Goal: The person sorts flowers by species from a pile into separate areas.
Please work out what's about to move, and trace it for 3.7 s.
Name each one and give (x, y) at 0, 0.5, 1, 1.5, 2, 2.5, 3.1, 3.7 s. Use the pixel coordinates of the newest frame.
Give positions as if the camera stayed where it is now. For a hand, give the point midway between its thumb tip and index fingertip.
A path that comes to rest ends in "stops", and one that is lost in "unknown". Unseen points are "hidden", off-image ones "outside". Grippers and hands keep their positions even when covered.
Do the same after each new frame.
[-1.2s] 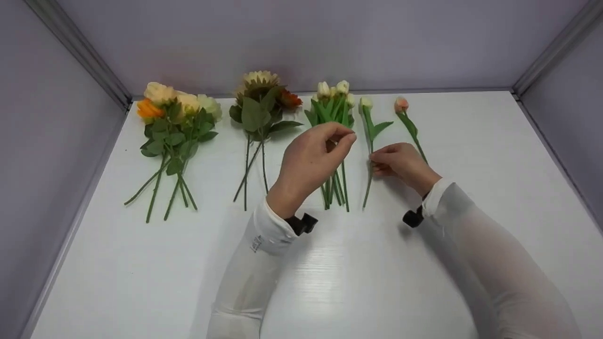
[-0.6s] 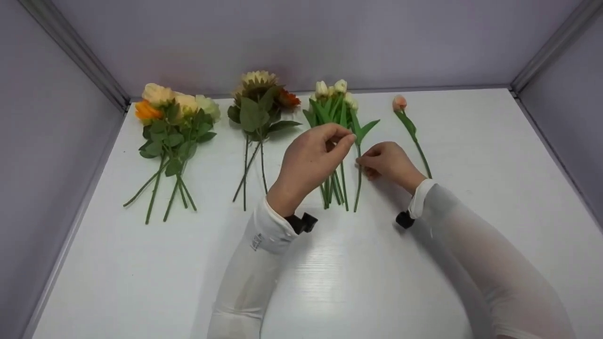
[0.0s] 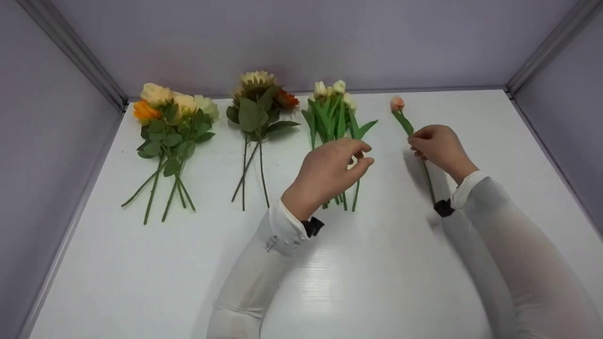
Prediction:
pink and cream tulip: (414, 139) (417, 146) (418, 144) (401, 127) (405, 126) (395, 130) (340, 137) (335, 140)
left hand: (373, 158) (393, 205) (388, 194) (376, 170) (383, 176) (377, 170) (333, 160) (330, 164)
right hand: (407, 141) (418, 154) (419, 153) (393, 141) stops

